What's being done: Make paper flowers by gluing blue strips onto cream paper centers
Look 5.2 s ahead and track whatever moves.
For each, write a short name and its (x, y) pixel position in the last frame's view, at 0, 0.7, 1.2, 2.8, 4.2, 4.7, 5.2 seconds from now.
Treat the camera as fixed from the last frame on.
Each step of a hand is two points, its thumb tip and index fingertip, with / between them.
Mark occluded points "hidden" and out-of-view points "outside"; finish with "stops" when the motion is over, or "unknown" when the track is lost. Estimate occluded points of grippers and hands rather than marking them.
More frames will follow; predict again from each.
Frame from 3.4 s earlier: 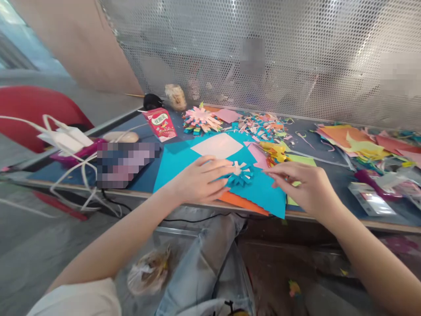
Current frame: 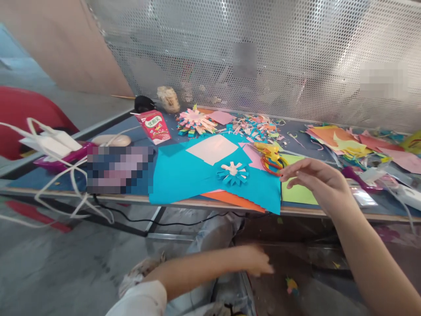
left hand: (269, 260)/(272, 262) (269, 203)/(286, 206) (267, 215)/(290, 209) (259, 188)/(267, 180) (267, 177)/(276, 168) (278, 271)/(289, 271) (230, 147)/(232, 149)
right hand: (295, 171)/(291, 171) (271, 205)/(260, 186) (278, 185)/(273, 187) (286, 199)/(276, 191) (309, 171)/(317, 160) (290, 171)/(287, 165) (247, 182)/(240, 169)

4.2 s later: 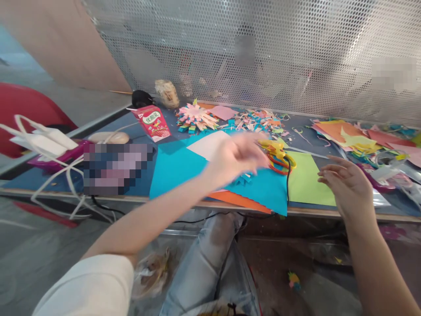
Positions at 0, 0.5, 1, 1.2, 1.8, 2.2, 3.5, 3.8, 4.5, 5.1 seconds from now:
blue and cream paper flower: (241, 176) (241, 176) (241, 176) (232, 168) (236, 132) (233, 149) (234, 161) stops
left hand: (275, 178)/(284, 169) (286, 277)/(296, 277) (232, 144)/(234, 147) (213, 129)/(216, 129) (223, 130)/(227, 134) (231, 143)/(229, 139) (220, 147)/(216, 133) (214, 150)/(212, 136) (247, 149)/(245, 136) (255, 130)/(251, 125)
right hand: (319, 171)/(326, 160) (298, 171)/(295, 164) (251, 182)/(243, 168) (245, 185)/(241, 174) (251, 127)/(253, 135) (246, 139)/(248, 145) (268, 144)/(276, 143) (280, 149)/(281, 144) (256, 161)/(263, 156) (246, 152)/(247, 144)

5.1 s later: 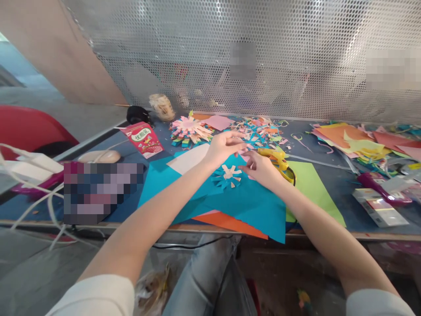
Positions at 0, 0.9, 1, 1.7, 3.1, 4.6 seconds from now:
yellow hot glue gun: (274, 156) (274, 156) (274, 156) (274, 156) (261, 151) (235, 141)
small blue paper strip: hidden (245, 131) (243, 136) (217, 144) (218, 146) (220, 153)
left hand: (248, 144)/(245, 137) (242, 137)/(246, 128) (239, 139)/(243, 136) (219, 147)/(219, 146) (219, 149)/(219, 149) (221, 150)/(218, 152)
right hand: (241, 166)/(242, 156) (245, 164)/(239, 160) (248, 159)/(241, 155) (273, 152)/(267, 145) (270, 152)/(280, 156) (253, 156)/(262, 141)

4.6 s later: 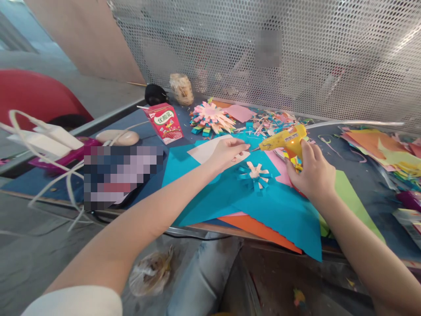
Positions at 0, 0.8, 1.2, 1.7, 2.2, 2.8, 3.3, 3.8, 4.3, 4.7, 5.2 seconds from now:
blue and cream paper flower: (255, 175) (255, 175) (255, 175) (255, 175) (255, 175) (274, 146) (276, 148) (264, 164) (274, 160) (276, 165) (277, 164)
yellow hot glue gun: (287, 140) (284, 143) (286, 141) (301, 145) (311, 164) stops
small blue paper strip: (249, 149) (248, 151) (248, 150) (246, 144) (245, 141) (237, 130) (246, 140) (244, 140) (251, 144) (257, 148) (260, 152)
left hand: (250, 146)/(246, 148) (249, 146)/(243, 151) (248, 147)/(243, 151) (245, 139)/(242, 143) (248, 138)/(242, 142) (239, 127)/(235, 130) (247, 137)/(240, 139) (244, 137)/(238, 138) (252, 142)/(245, 147) (261, 151)/(256, 153) (264, 158)/(258, 159)
right hand: (288, 158)/(299, 141) (288, 160)/(295, 143) (289, 158)/(296, 143) (295, 158)/(307, 153) (265, 182)/(268, 164) (289, 147)/(288, 145) (277, 157)/(286, 155) (274, 167)/(275, 151) (276, 164)/(283, 164) (276, 170)/(280, 161) (279, 168)/(281, 163)

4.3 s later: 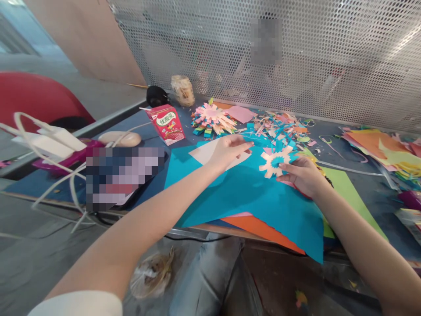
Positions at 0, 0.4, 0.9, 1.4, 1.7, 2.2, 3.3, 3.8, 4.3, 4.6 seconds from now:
blue and cream paper flower: (276, 161) (278, 166) (280, 165) (280, 163) (279, 163) (279, 164) stops
small blue paper strip: (253, 145) (260, 148) (262, 152) (262, 151) (263, 150) (263, 151) (258, 161) hidden hidden hidden
left hand: (254, 142)/(247, 148) (264, 152)/(258, 154) (266, 159)/(260, 159) (266, 157)/(260, 160) (267, 155)/(259, 159) (268, 156)/(259, 162) (265, 166)/(273, 151) (272, 168)/(269, 162) (271, 169)/(265, 162) (271, 165)/(264, 159)
right hand: (278, 165)/(285, 164) (279, 171)/(282, 162) (282, 169)/(284, 164) (280, 166)/(283, 161) (279, 167)/(284, 160) (278, 168)/(283, 158) (292, 174)/(290, 176) (290, 180)/(284, 186) (288, 181)/(281, 190) (286, 180)/(282, 188)

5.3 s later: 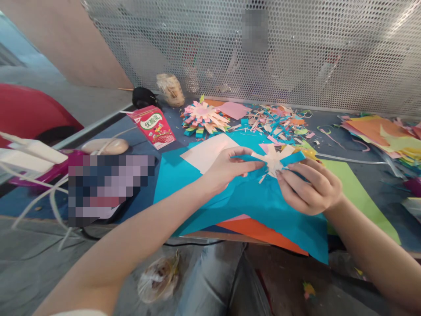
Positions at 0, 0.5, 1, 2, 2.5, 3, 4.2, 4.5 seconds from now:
blue and cream paper flower: (273, 164) (273, 163) (273, 164) (276, 175) (262, 154) (249, 140) (242, 136) (241, 135)
yellow hot glue gun: (307, 152) (307, 152) (307, 152) (307, 152) (304, 154) (301, 149) (286, 134) (283, 135)
left hand: (265, 166)/(254, 156) (266, 164)/(255, 156) (266, 165)/(258, 159) (266, 167)/(261, 158) (258, 155)/(247, 143) (248, 146)/(237, 135) (240, 142)/(227, 139) (240, 141)/(227, 137)
right hand: (279, 180)/(280, 187) (280, 180)/(279, 188) (279, 181)/(278, 188) (274, 172)/(279, 169) (297, 153)/(315, 158) (297, 152)/(309, 155) (289, 153)/(298, 139) (288, 154)/(296, 140)

